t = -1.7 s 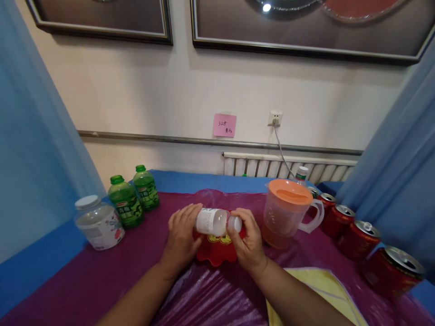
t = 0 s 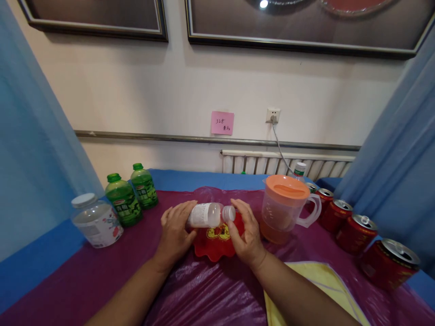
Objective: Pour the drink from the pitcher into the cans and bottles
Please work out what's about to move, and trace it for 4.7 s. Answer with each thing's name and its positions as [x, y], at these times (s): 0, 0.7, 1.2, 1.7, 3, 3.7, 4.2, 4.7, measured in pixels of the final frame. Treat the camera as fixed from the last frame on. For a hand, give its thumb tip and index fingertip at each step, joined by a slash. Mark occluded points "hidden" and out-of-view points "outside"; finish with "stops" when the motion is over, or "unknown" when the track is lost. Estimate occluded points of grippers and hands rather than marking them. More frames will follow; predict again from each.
clear plastic bottle with white and yellow label: [205, 216] [205, 216] [205, 215] [190, 207] [213, 219] stops
white bottle cap: [230, 214] [230, 215] [239, 212] [214, 248] [226, 282] stops
clear pitcher with orange lid: [283, 209] [283, 209] [283, 209] [283, 209] [278, 209] [263, 192] [254, 190] [254, 188]
left hand: [194, 225]/[197, 204] [194, 225]/[197, 204] [195, 225]/[194, 204] [199, 220]/[193, 211] [215, 237]/[210, 217] [213, 240]/[209, 217] [214, 243]/[210, 220] [214, 244]/[211, 224]
right hand: [231, 222]/[233, 201] [226, 225]/[231, 202] [236, 219]/[237, 201] [205, 265]/[213, 244] [305, 189]/[310, 207] [265, 153]/[286, 166] [248, 152]/[271, 162] [245, 156]/[270, 160]

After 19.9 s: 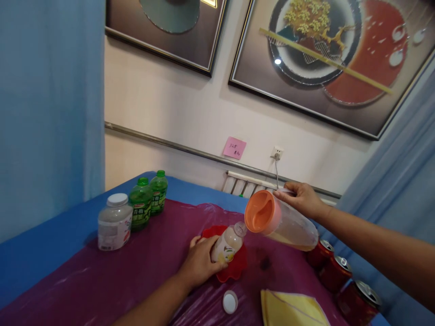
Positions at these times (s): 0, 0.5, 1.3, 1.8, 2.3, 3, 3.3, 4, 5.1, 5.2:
clear plastic bottle with white and yellow label: [228, 244] [229, 245] [228, 244] [227, 238] [225, 235] [222, 230] [224, 231] [229, 243] [232, 252] [233, 252]
white bottle cap: [230, 302] [230, 302] [230, 302] [230, 302] [230, 302] [228, 300] [226, 305] [255, 239] [251, 246] [251, 247]
clear pitcher with orange lid: [281, 221] [281, 223] [276, 225] [274, 235] [279, 236] [289, 237] stops
left hand: [225, 266]/[224, 239] [225, 266]/[224, 240] [225, 266]/[224, 239] [225, 259]/[222, 234] [226, 255]/[221, 235] [226, 248]/[219, 232] [228, 250]/[222, 233] [228, 266]/[226, 237] [231, 271]/[233, 241] [231, 272]/[234, 242]
right hand: [273, 193]/[291, 200] [273, 194]/[291, 202] [277, 196]/[295, 205] [298, 216]/[301, 231] unknown

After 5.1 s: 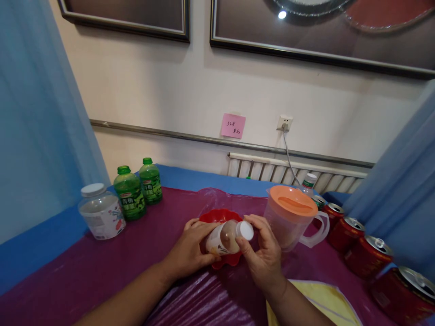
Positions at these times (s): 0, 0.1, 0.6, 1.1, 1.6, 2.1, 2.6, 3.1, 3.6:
right hand: [239, 238]/[245, 220] [238, 239]/[244, 222] [243, 239]/[250, 217] [239, 238]/[251, 216] [243, 238]/[249, 217] [240, 237]/[250, 224] [247, 240]/[250, 225] [245, 241]/[251, 217] [220, 255]/[240, 216]

